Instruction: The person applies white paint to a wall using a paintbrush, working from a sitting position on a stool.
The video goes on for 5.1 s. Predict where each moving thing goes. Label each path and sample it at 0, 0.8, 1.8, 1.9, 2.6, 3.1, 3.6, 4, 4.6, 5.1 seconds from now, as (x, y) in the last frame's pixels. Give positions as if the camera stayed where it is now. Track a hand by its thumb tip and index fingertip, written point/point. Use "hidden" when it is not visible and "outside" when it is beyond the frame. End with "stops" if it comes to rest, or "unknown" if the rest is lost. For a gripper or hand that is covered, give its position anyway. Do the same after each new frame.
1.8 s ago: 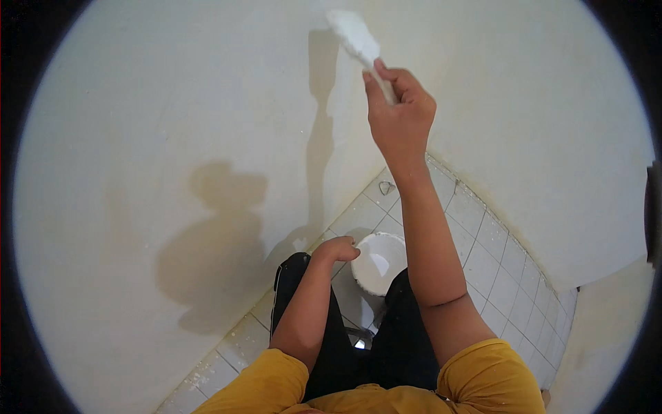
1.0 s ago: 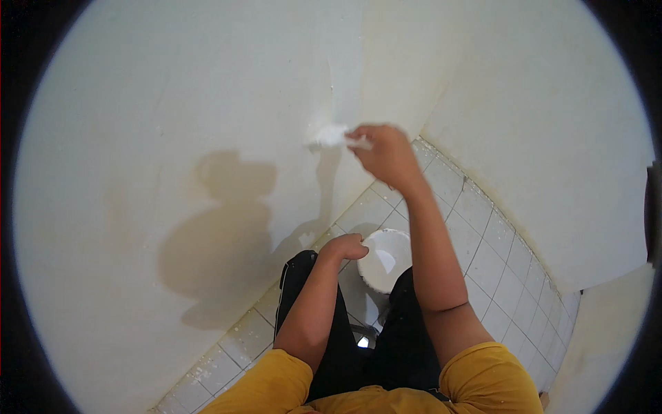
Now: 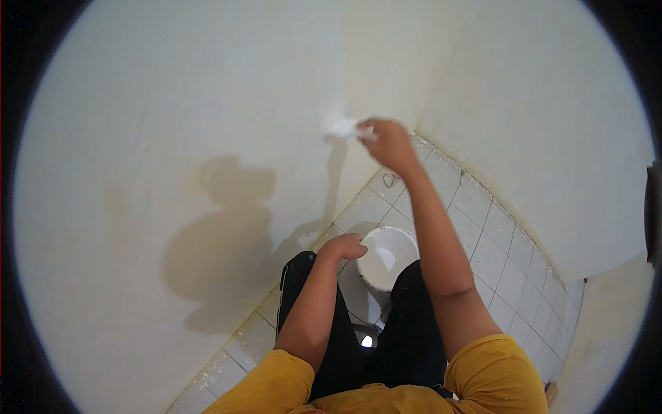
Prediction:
white paint-covered paintbrush: (351, 129) (356, 143) (364, 121) (357, 130) (352, 166) (353, 195) (344, 203) (346, 188) (351, 158) (348, 186)
left hand: (364, 250)/(358, 240) (367, 255)/(359, 246) (370, 261)/(362, 253) (370, 260)/(362, 254) (378, 260)/(370, 250) (376, 261)/(367, 251) (374, 262)/(366, 252) (373, 262)/(365, 253) (376, 261)/(367, 251) (379, 263)/(371, 253)
right hand: (364, 138)/(364, 127) (361, 159)/(364, 156) (368, 143)/(370, 138) (363, 148)/(366, 146) (361, 182)/(359, 175) (358, 195)/(367, 199) (348, 204)/(349, 214) (350, 188)/(356, 201) (363, 163)/(361, 178) (351, 188)/(353, 202)

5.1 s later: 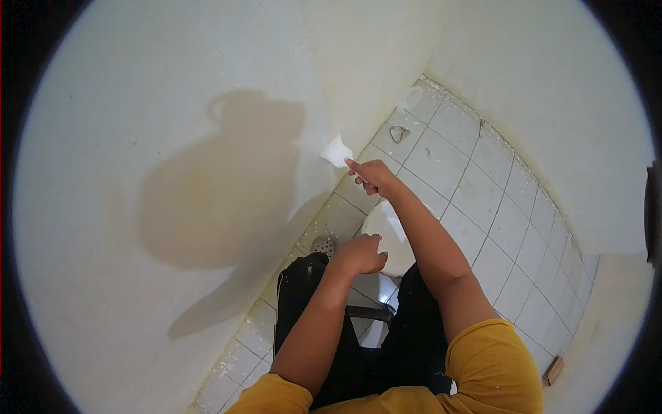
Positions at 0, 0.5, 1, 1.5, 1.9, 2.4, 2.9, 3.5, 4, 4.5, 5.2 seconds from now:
white paint-covered paintbrush: (342, 157) (345, 186) (341, 154) (340, 126) (347, 151) (342, 178) (342, 144) (342, 145) (345, 162) (350, 177) (351, 135)
right hand: (346, 160)/(351, 176) (342, 180)/(350, 193) (349, 151)/(361, 170) (353, 135)/(346, 152) (353, 155)/(356, 170) (344, 177)/(349, 190) (359, 144)/(352, 162) (353, 151)/(354, 168) (352, 165)/(358, 181) (348, 172)/(351, 182) (373, 139)/(362, 154)

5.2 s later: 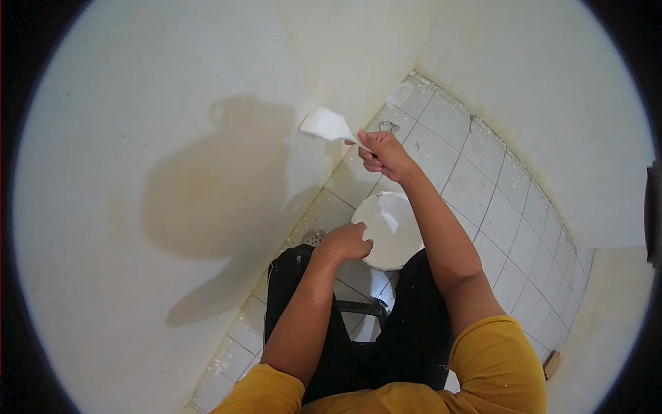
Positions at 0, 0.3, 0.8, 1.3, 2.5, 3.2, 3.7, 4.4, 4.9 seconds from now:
white paint-covered paintbrush: (336, 128) (327, 135) (335, 154) (335, 172) outside (332, 107) hidden outside outside
left hand: (371, 244)/(361, 228) (370, 245)/(361, 229) (373, 246)/(365, 231) (372, 248)/(364, 234) (355, 228)/(349, 211) (348, 213)/(350, 195) (350, 207)/(355, 183) (344, 211)/(352, 191) (331, 217)/(338, 199)
right hand: (358, 131)/(348, 146) (340, 144)/(339, 160) (342, 159)/(348, 174) (338, 174)/(345, 185) outside/(322, 22) (344, 104)/(344, 128) unknown

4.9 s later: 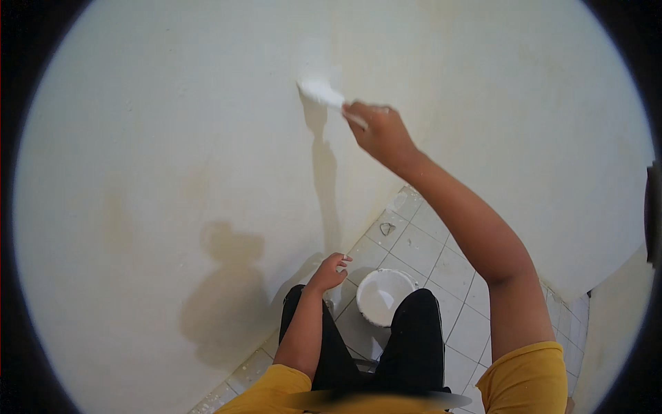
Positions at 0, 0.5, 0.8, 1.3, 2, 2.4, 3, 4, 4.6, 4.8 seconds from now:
white paint-covered paintbrush: (331, 97) (376, 91) (368, 66) (361, 171) (384, 74) (357, 144) (362, 114) (345, 185) (332, 111) (331, 152)
left hand: (346, 272)/(351, 260) (351, 267)/(353, 254) (353, 265)/(357, 250) (365, 259)/(369, 246) (359, 254)/(362, 242) (360, 259)/(364, 248) (358, 258)/(362, 247) (339, 260)/(342, 250) stops
right hand: (350, 118)/(350, 111) (391, 102)/(392, 97) (379, 84)/(385, 83) (375, 171)/(372, 167) (390, 96)/(392, 94) (363, 160)/(363, 155) (378, 123)/(379, 111) (364, 195)/(367, 186) (350, 136)/(348, 125) (344, 173)/(341, 162)

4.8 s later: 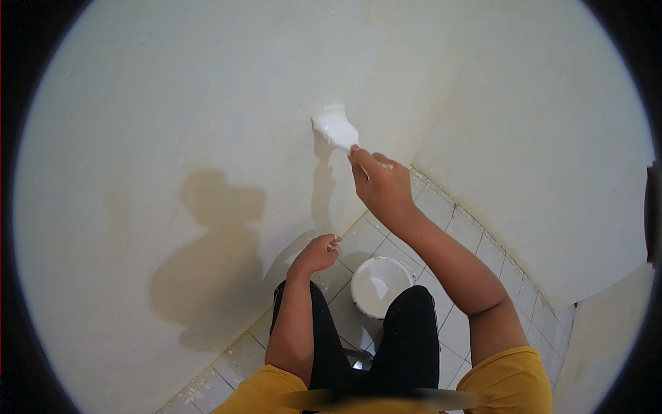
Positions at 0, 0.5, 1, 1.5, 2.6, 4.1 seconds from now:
white paint-covered paintbrush: (343, 135) (345, 182) (366, 89) (392, 218) (375, 241) (397, 258)
left hand: (333, 252)/(337, 240) (336, 253)/(338, 242) (335, 253)/(337, 241) (329, 255)/(332, 245) (326, 258)/(330, 251) (351, 280)/(358, 273)
right hand: (356, 162)/(355, 149) (361, 190)/(362, 183) (386, 101)/(386, 86) (393, 235)/(398, 235) (377, 246)/(370, 254) (394, 263)/(389, 273)

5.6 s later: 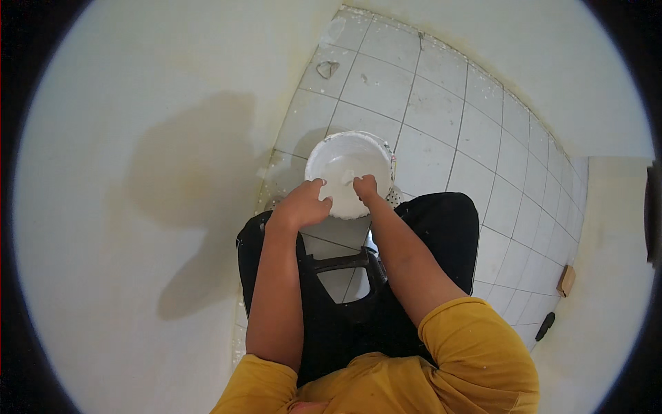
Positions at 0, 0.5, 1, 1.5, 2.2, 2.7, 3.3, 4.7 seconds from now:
white paint-covered paintbrush: (352, 179) (352, 182) (322, 185) (344, 181) (344, 181) (348, 175) (347, 149) hidden
left hand: (327, 199)/(319, 183) (328, 207)/(319, 192) (324, 204)/(315, 189) (323, 195)/(314, 179) (341, 205)/(347, 186) (348, 325)/(355, 298) (324, 370)/(324, 343) unknown
right hand: (353, 178)/(355, 185) (350, 181)/(350, 188) (324, 187)/(329, 187) (344, 197)/(349, 198) (346, 194)/(341, 195) (345, 192)/(340, 191) (352, 167)/(349, 172) unknown

